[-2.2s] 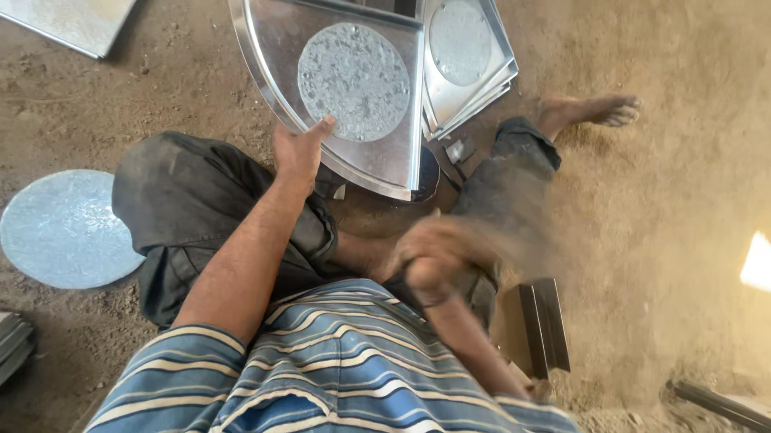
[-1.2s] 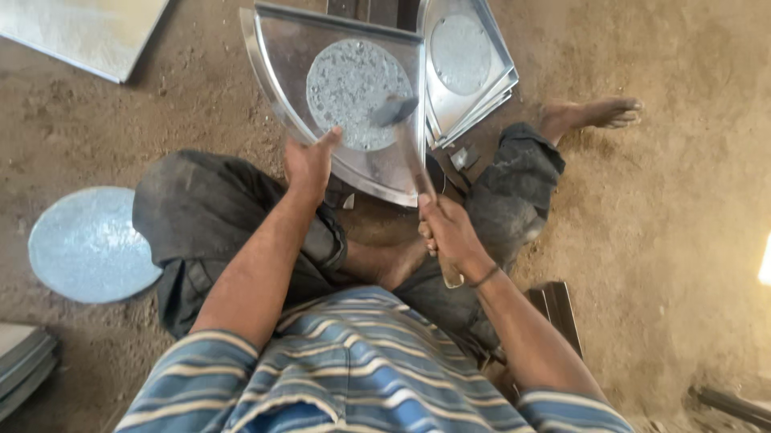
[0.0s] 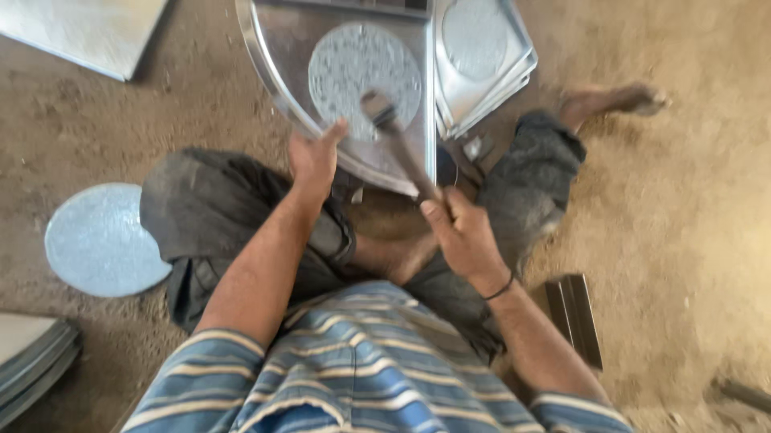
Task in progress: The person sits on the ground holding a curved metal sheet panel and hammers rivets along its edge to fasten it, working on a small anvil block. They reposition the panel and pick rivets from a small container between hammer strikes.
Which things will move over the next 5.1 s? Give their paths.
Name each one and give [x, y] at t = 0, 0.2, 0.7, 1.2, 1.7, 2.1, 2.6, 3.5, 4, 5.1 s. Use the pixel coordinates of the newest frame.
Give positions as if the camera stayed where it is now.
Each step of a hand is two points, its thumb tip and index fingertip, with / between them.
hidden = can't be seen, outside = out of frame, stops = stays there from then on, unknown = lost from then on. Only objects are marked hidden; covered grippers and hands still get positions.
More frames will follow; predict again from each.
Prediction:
wooden-handled hammer: [407, 162] [414, 170] [440, 171] [420, 193] [422, 166] [431, 198] [445, 208] [690, 282] [538, 192] [417, 186]
small dark steel punch: hidden hidden hidden hidden hidden hidden [371, 108] [375, 123] [361, 85] [361, 86]
left hand: [343, 120]/[324, 123] [344, 123]/[326, 123] [346, 120]/[327, 112] [343, 122]/[326, 121] [343, 121]/[326, 120] [328, 123]/[313, 128] [382, 123]/[379, 107] [381, 140]/[375, 122] [368, 102]/[353, 87] [371, 107]/[355, 82]
right hand: [425, 209]/[434, 216] [426, 201]/[430, 210] [443, 203]/[432, 226] [423, 222]/[427, 215] [424, 201]/[425, 220] [425, 224]/[428, 241] [435, 247]/[435, 252] [586, 292]/[548, 257] [487, 244]/[470, 245] [421, 221]/[416, 234]

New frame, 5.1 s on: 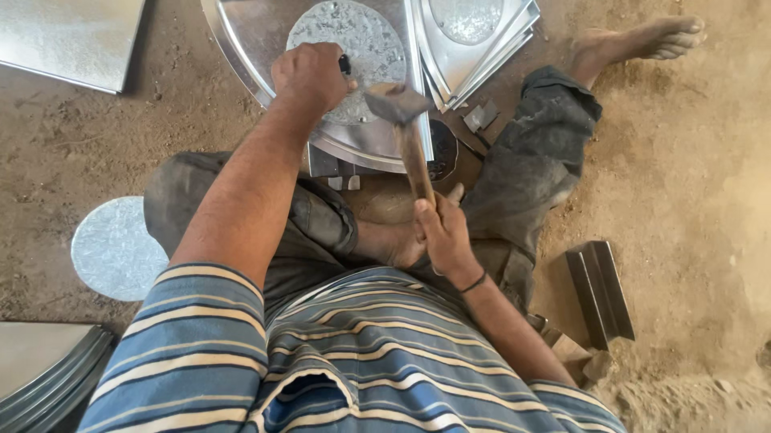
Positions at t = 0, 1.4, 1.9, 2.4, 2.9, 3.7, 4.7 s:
wooden-handled hammer: [414, 162] [428, 177] [405, 167] [396, 238] [401, 242] stops
curved metal panel with riveted disc: [335, 67] [329, 64] [334, 64] [332, 63] [328, 65] outside outside
plain quarter-circle metal panel: [66, 34] [66, 34] [66, 34] [66, 34] [66, 34] [66, 34] outside
small dark steel punch: [343, 64] [337, 73] [340, 71] [337, 105] [335, 95] [360, 122] hidden
left hand: [357, 85]/[337, 61] [327, 79]/[328, 68] [332, 87]/[331, 70] [357, 120]/[334, 98] [353, 102]/[330, 91] [370, 128]/[353, 120] [136, 7]/[135, 3]
right hand: [419, 199]/[416, 213] [443, 224]/[441, 224] [415, 200]/[419, 214] [418, 278]/[427, 265] [399, 103]/[418, 94] [439, 42]/[473, 33] [298, 101]/[323, 75]

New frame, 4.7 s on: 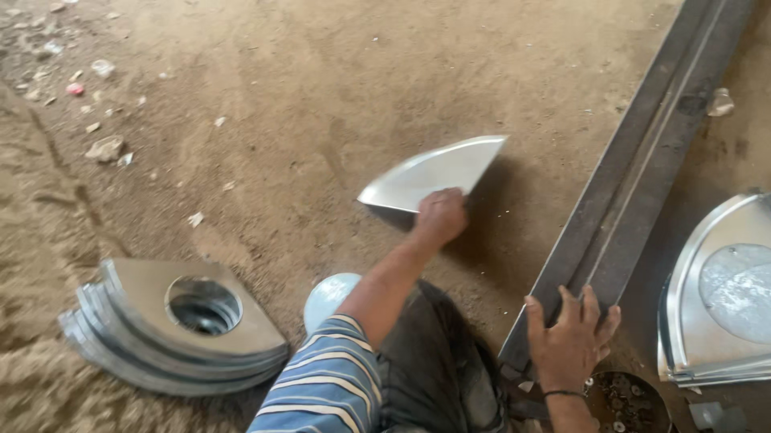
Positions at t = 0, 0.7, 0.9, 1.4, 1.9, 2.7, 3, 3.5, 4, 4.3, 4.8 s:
plain quarter-circle metal panel: [434, 177] [594, 310] [582, 301] [574, 298] [578, 318] [580, 304] [578, 304] [579, 306] [589, 307] stops
round galvanized metal disc: [334, 303] [334, 303] [334, 303] [345, 313] [496, 256] [577, 310] [577, 311] [577, 311] [586, 311] stops
small dark steel punch: hidden [577, 407] [471, 372] [306, 319] [437, 218] [510, 299] [509, 298] [508, 297] [518, 294] stops
left hand: [461, 200]/[461, 197] [562, 407]/[586, 390] [408, 317]/[410, 303] [322, 308]/[314, 312] [460, 225]/[448, 231] [522, 307]/[526, 282] [519, 310]/[524, 284] [519, 311]/[525, 283] [527, 307]/[537, 280] stops
right hand: [530, 306]/[562, 297] [636, 378]/[639, 372] [635, 359]/[636, 350] [659, 388]/[686, 380] [654, 425]/[670, 411] [594, 368]/[629, 355] [602, 374]/[624, 358] [612, 379]/[623, 361] [612, 380]/[628, 366] stops

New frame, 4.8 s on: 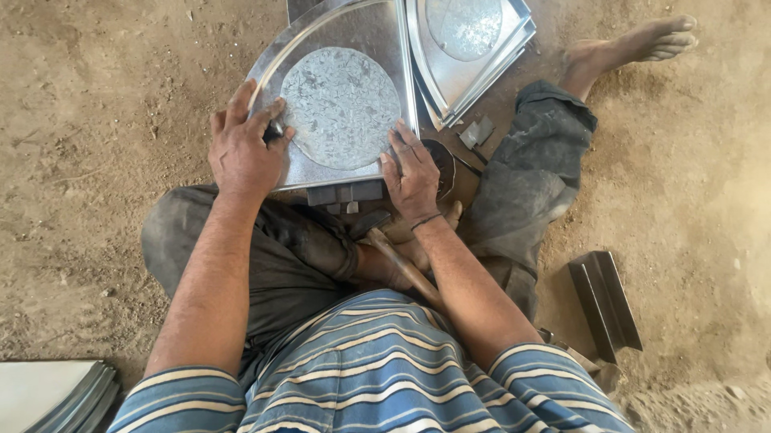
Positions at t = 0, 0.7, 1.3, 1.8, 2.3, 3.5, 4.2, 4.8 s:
plain quarter-circle metal panel: [339, 101] [333, 116] [333, 116] [333, 116] [333, 116] [330, 115] [336, 102] [333, 111]
round galvanized metal disc: [340, 107] [343, 108] [343, 108] [343, 108] [343, 108] [341, 110] [347, 90] [343, 106]
small dark steel punch: [275, 129] [292, 243] [297, 229] [297, 227] [296, 227] hidden hidden hidden
left hand: [292, 139]/[280, 105] [306, 231]/[289, 238] [308, 220]/[290, 226] [308, 218]/[287, 227] [310, 220]/[293, 215] [299, 182]/[321, 161] [306, 156]/[330, 139] [306, 178]/[327, 158]
right hand: [387, 153]/[392, 133] [441, 168]/[443, 164] [423, 158]/[414, 145] [433, 160]/[429, 158] [474, 214]/[473, 211] [399, 221]/[397, 216] [359, 160]/[360, 155] [397, 171]/[391, 169]

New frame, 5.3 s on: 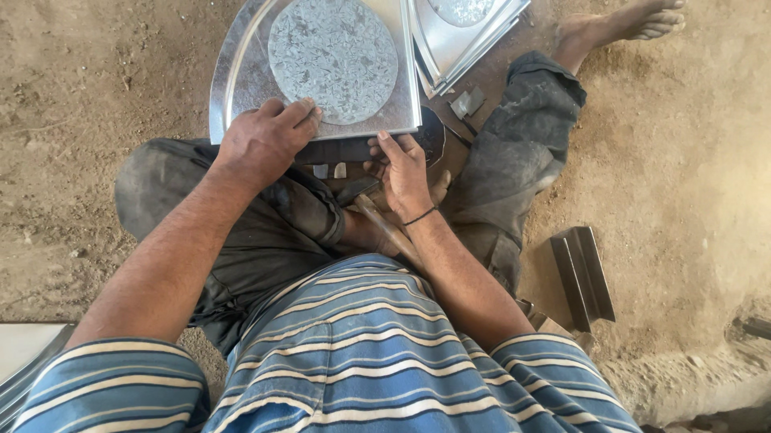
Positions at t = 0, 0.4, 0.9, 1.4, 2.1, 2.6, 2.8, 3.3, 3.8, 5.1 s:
wooden-handled hammer: [388, 229] [379, 223] [404, 186] [385, 157] [383, 170] [421, 194] [419, 217] [742, 328] [477, 164] [409, 197]
small dark steel punch: hidden hidden hidden hidden hidden [326, 210] [301, 112] [344, 103] [344, 108] [309, 103]
left hand: [293, 137]/[315, 112] [290, 139]/[314, 115] [293, 139]/[311, 118] [292, 137]/[309, 120] [214, 95]/[225, 91] [325, 202]/[342, 200] [317, 126]/[326, 120] [357, 120]/[356, 97] [357, 121]/[353, 97] [322, 115]/[323, 83]
right hand: [381, 128]/[376, 131] [375, 241]/[386, 216] [417, 215]/[411, 195] [394, 185]/[398, 145] [385, 187]/[388, 146] [408, 229]/[410, 210] [416, 253]/[420, 252] outside [469, 198]/[460, 209] [406, 233]/[405, 237]

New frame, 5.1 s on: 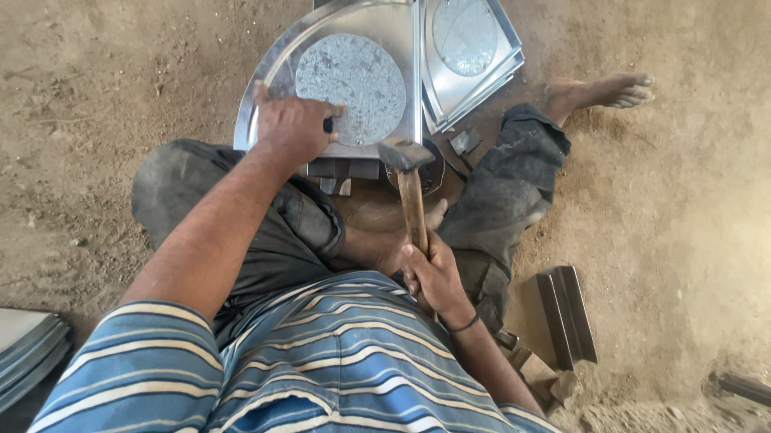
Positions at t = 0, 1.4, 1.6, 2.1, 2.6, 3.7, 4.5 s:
wooden-handled hammer: [413, 210] [592, 167] [530, 234] [510, 229] [435, 194] [457, 177] [464, 130]
right hand: [406, 245]/[405, 250] [568, 217]/[514, 211] [457, 222]/[438, 223] [440, 226]/[427, 219] [403, 206]/[410, 215] [449, 209]/[427, 226] [455, 185]/[448, 200]

